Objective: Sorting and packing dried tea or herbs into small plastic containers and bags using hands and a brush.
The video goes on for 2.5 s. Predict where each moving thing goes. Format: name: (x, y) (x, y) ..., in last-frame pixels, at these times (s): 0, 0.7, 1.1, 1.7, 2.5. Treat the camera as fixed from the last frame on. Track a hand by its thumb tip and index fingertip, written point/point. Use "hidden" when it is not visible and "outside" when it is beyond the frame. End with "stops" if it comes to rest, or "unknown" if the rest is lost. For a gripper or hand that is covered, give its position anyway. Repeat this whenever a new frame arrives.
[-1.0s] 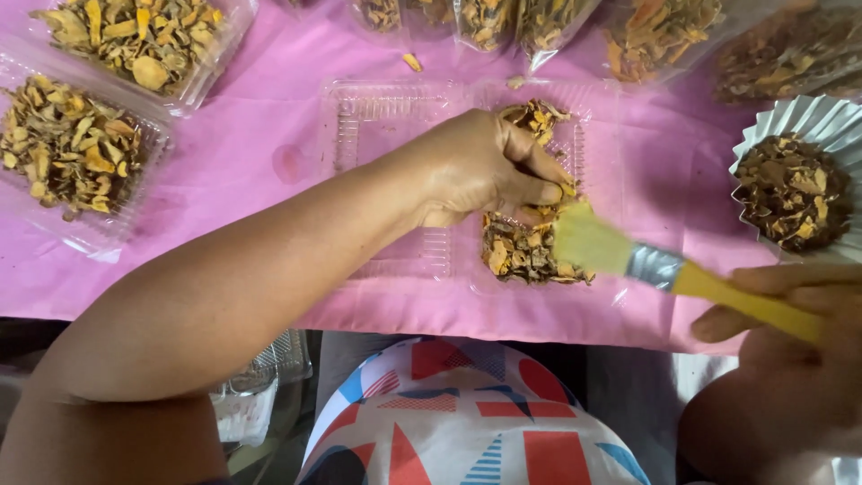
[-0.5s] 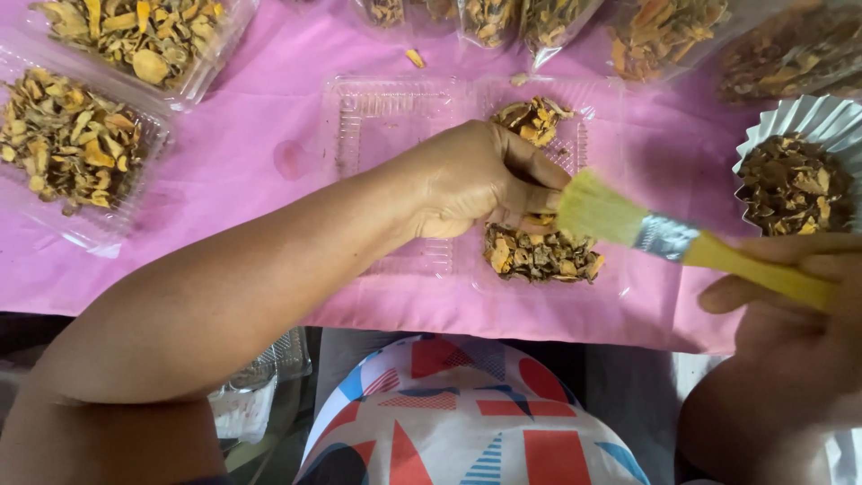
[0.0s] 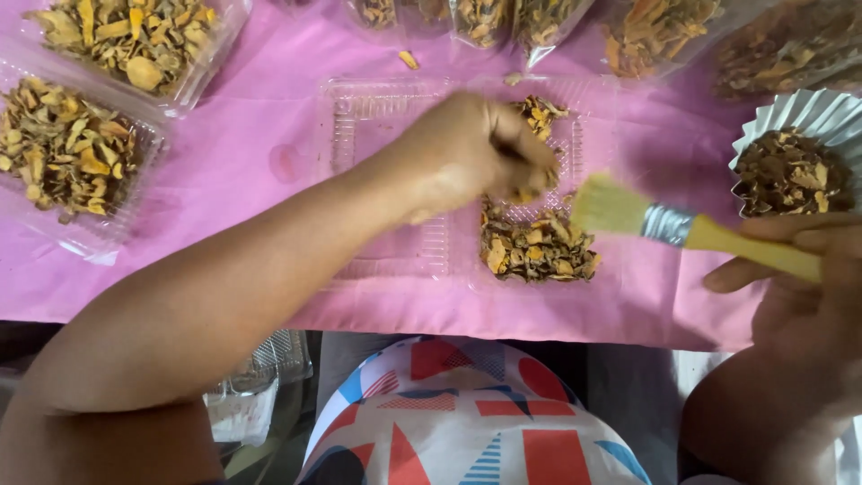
yellow-handled brush: (694, 230) (713, 225) (729, 225) stops
left hand: (542, 176)/(553, 172) (496, 103)/(520, 116) (550, 170)/(533, 184) (554, 231)/(540, 246) (560, 197)/(563, 209)
right hand: (845, 237)/(797, 248) outside/(816, 246) outside/(841, 248) outside/(838, 249) outside/(842, 282)

